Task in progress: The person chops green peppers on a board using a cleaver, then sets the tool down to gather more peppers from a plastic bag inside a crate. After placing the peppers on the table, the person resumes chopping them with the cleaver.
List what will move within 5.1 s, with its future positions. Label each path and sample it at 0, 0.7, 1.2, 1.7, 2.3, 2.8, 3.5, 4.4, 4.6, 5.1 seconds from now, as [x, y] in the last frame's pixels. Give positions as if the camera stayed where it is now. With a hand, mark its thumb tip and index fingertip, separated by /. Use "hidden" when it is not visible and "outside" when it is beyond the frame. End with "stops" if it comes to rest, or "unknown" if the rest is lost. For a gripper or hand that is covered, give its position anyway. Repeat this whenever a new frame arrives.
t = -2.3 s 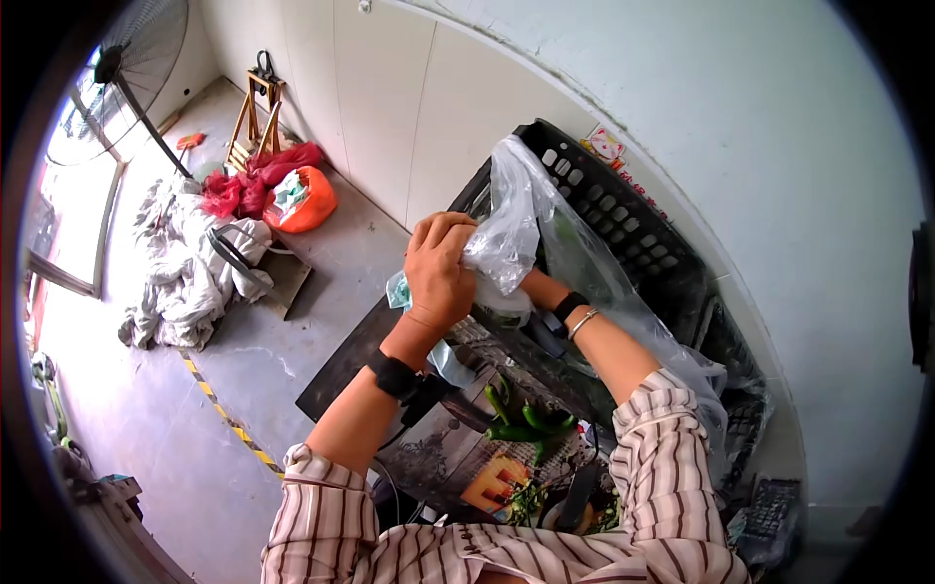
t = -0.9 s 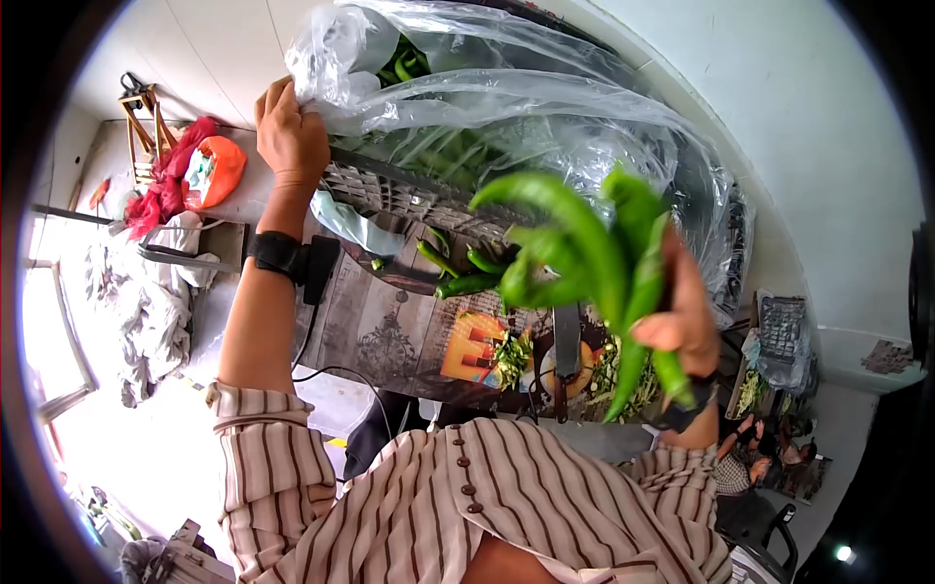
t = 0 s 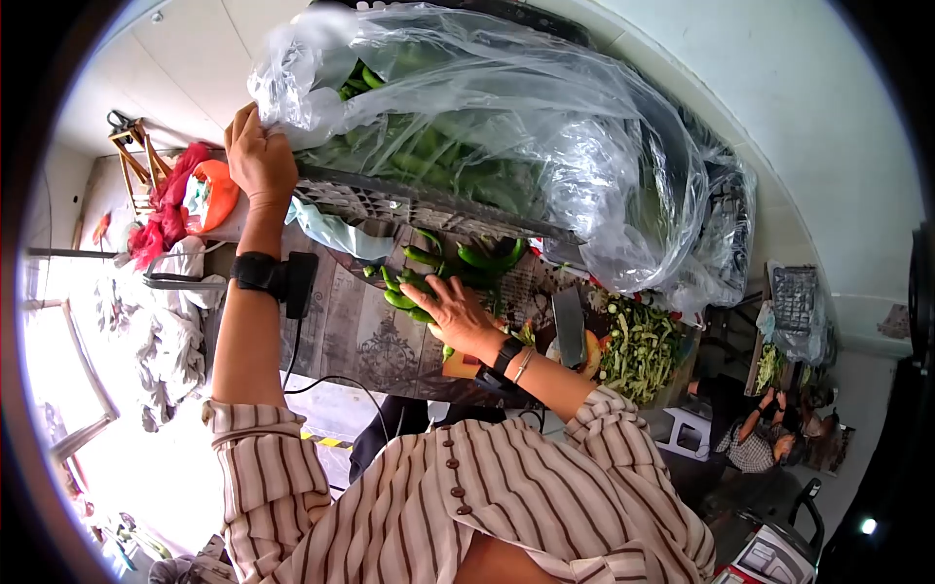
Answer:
clear plastic bag: [497, 139] [483, 158] [498, 140] [467, 124] [448, 126] [454, 130] [433, 119] [429, 133] [434, 123] [452, 120]
thick green pepper: hidden hidden [484, 284] [433, 70] [459, 133] hidden hidden hidden hidden hidden
bunch of green peppers: hidden hidden hidden hidden hidden hidden hidden [380, 90] [383, 71] [423, 31]
right hand: [436, 315]/[403, 282] [460, 301]/[460, 268] [516, 293]/[509, 272] [489, 83]/[484, 41] [461, 140]/[454, 129] [457, 54]/[467, 56] [393, 91]/[400, 57] [382, 87]/[367, 61] [383, 76]/[370, 52] [439, 39]/[420, 6]

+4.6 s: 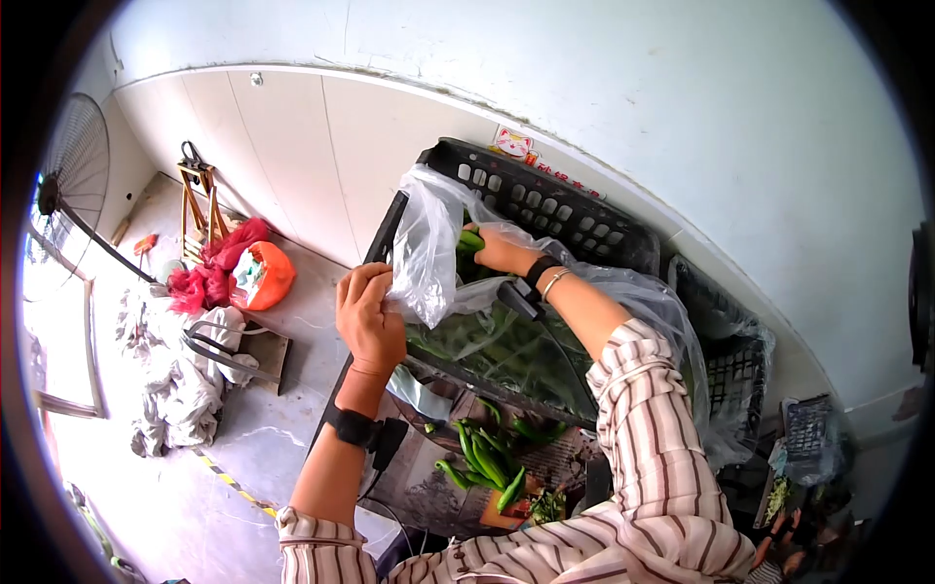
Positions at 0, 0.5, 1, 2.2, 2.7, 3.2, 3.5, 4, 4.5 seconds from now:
clear plastic bag: [519, 314] [537, 315] [546, 328] [652, 337] stops
cleaver with wooden handle: [598, 483] [598, 483] [598, 483] [598, 483] [595, 493] [595, 504] [595, 512] [594, 516] [591, 523]
bunch of green peppers: [470, 239] [531, 235] [592, 451] [504, 443] stops
left hand: [382, 300]/[389, 275] [382, 298]/[389, 272] [381, 284]/[387, 258] [340, 246]/[335, 225] [288, 219]/[285, 217] unknown
right hand: [476, 252]/[466, 222] [552, 260]/[540, 220] [600, 488]/[591, 452] [595, 536]/[594, 539] [581, 544]/[593, 542] unknown

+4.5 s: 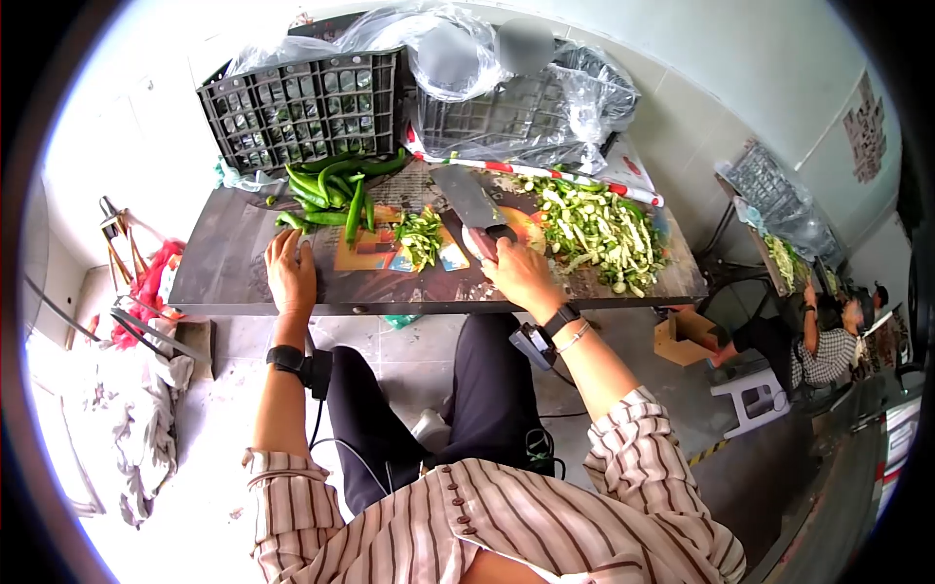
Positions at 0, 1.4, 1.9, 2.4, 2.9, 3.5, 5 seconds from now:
clear plastic bag: [424, 47] [424, 47] [424, 47] [424, 47] [391, 39] [407, 46] [409, 54]
cleaver with wooden handle: [472, 207] [454, 193] [444, 191] [381, 188] [381, 188] [381, 188] [417, 198]
right hand: [483, 259]/[503, 251] [484, 261]/[503, 254] [488, 256]/[507, 252] [479, 108]/[483, 75] [370, 97]/[376, 67] [419, 173]/[422, 165] [509, 239]/[505, 212]

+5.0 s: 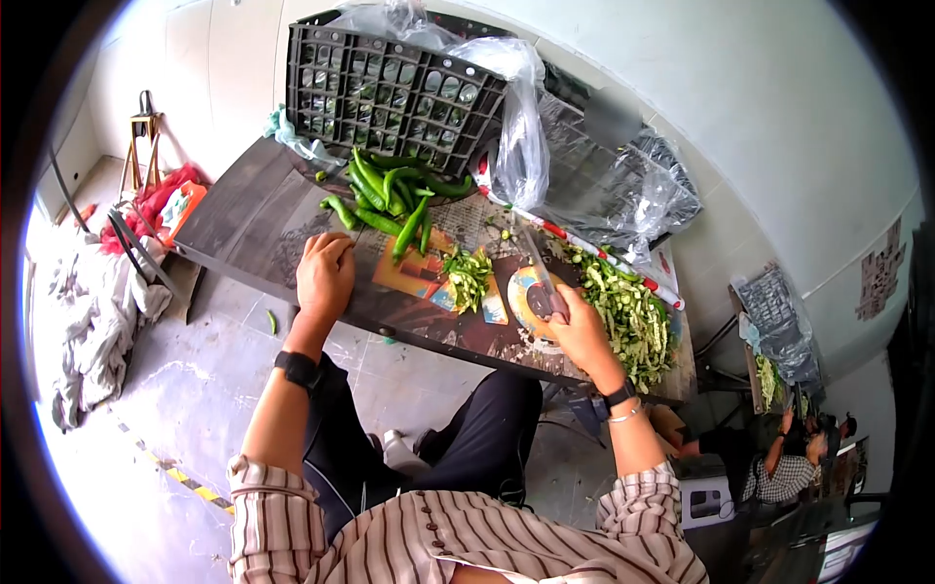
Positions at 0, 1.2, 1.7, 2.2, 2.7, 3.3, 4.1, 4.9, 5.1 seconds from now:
cleaver with wooden handle: [542, 273] [543, 329] [537, 329] [537, 330] [536, 329] [531, 325] [531, 327] [541, 328] [594, 326]
small pile of chopped pepper: [466, 276] [469, 274] [486, 284] [486, 284] [481, 285] [480, 284] [480, 286] [491, 286] [530, 281]
left hand: [346, 246]/[350, 240] [454, 298]/[464, 244] [488, 291]/[488, 254] [454, 250]/[470, 232] [454, 258]/[469, 251] [446, 262]/[456, 248] [461, 265]/[464, 263] [390, 255]/[390, 238] [388, 257]/[388, 239]
right hand: [556, 310]/[559, 283] [507, 345]/[497, 355] [505, 343]/[493, 351] [509, 344]/[496, 351] [509, 345]/[498, 352] [508, 347]/[496, 354] [510, 346]/[498, 356] [519, 351]/[499, 355] [562, 351]/[542, 356]

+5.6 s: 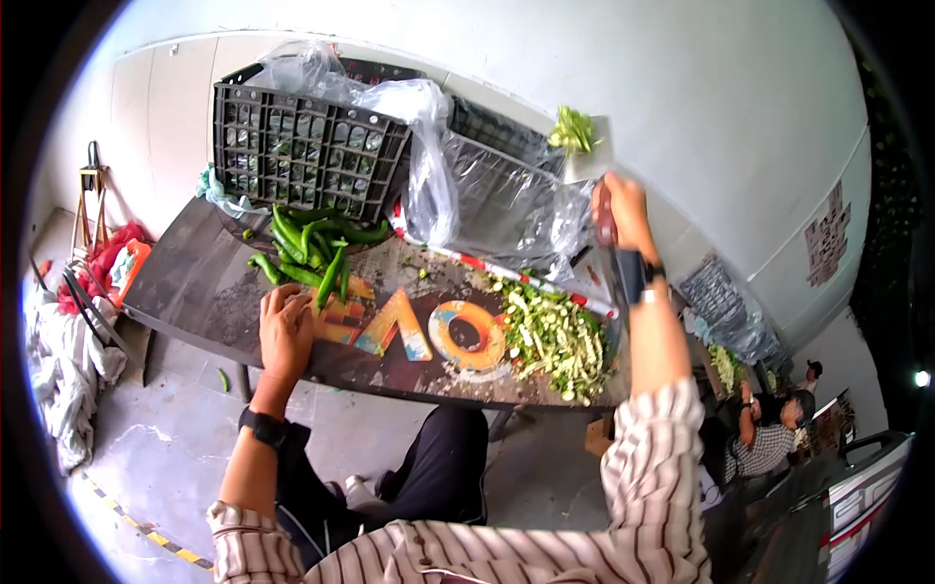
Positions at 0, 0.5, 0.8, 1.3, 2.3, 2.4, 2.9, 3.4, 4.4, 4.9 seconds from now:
cleaver with wooden handle: [589, 158] [478, 277] [394, 333] [437, 317] [431, 293] [464, 303] [600, 334] [625, 379] [641, 398] [594, 458]
left hand: [304, 308]/[306, 294] [302, 311]/[304, 275] [304, 309]/[303, 279] [300, 310]/[304, 289] [301, 307]/[305, 294] stops
right hand: [609, 172]/[597, 190] [503, 310]/[500, 315] [423, 366]/[418, 368] [454, 338]/[451, 345] [452, 311]/[448, 316] [477, 319]/[472, 324] [576, 377]/[593, 357] [603, 410]/[626, 397] [638, 417]/[632, 422] [593, 473]/[584, 483]

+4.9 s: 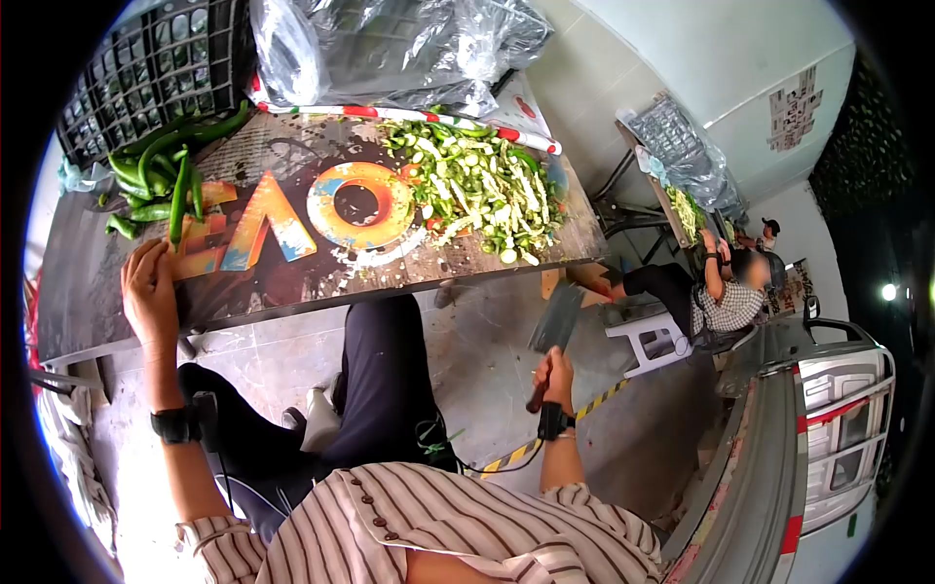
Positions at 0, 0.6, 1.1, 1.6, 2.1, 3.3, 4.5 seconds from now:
cleaver with wooden handle: [554, 324] [558, 274] [370, 198] [374, 193] [375, 195] [254, 218] [371, 149]
long green pepper: [180, 200] [180, 200] [180, 200] [181, 187] [244, 287] [241, 239] [247, 264]
left hand: [160, 252]/[160, 240] [154, 258]/[152, 237] [158, 248]/[150, 224] [183, 209]/[173, 193] [233, 273]/[241, 251] [249, 268]/[252, 239] [231, 261]/[240, 234]
right hand: [555, 343]/[547, 355] [550, 300]/[537, 316] [386, 238]/[390, 258] [387, 238]/[390, 257] [388, 237]/[388, 255] [313, 231]/[316, 218] [397, 179]/[404, 176]

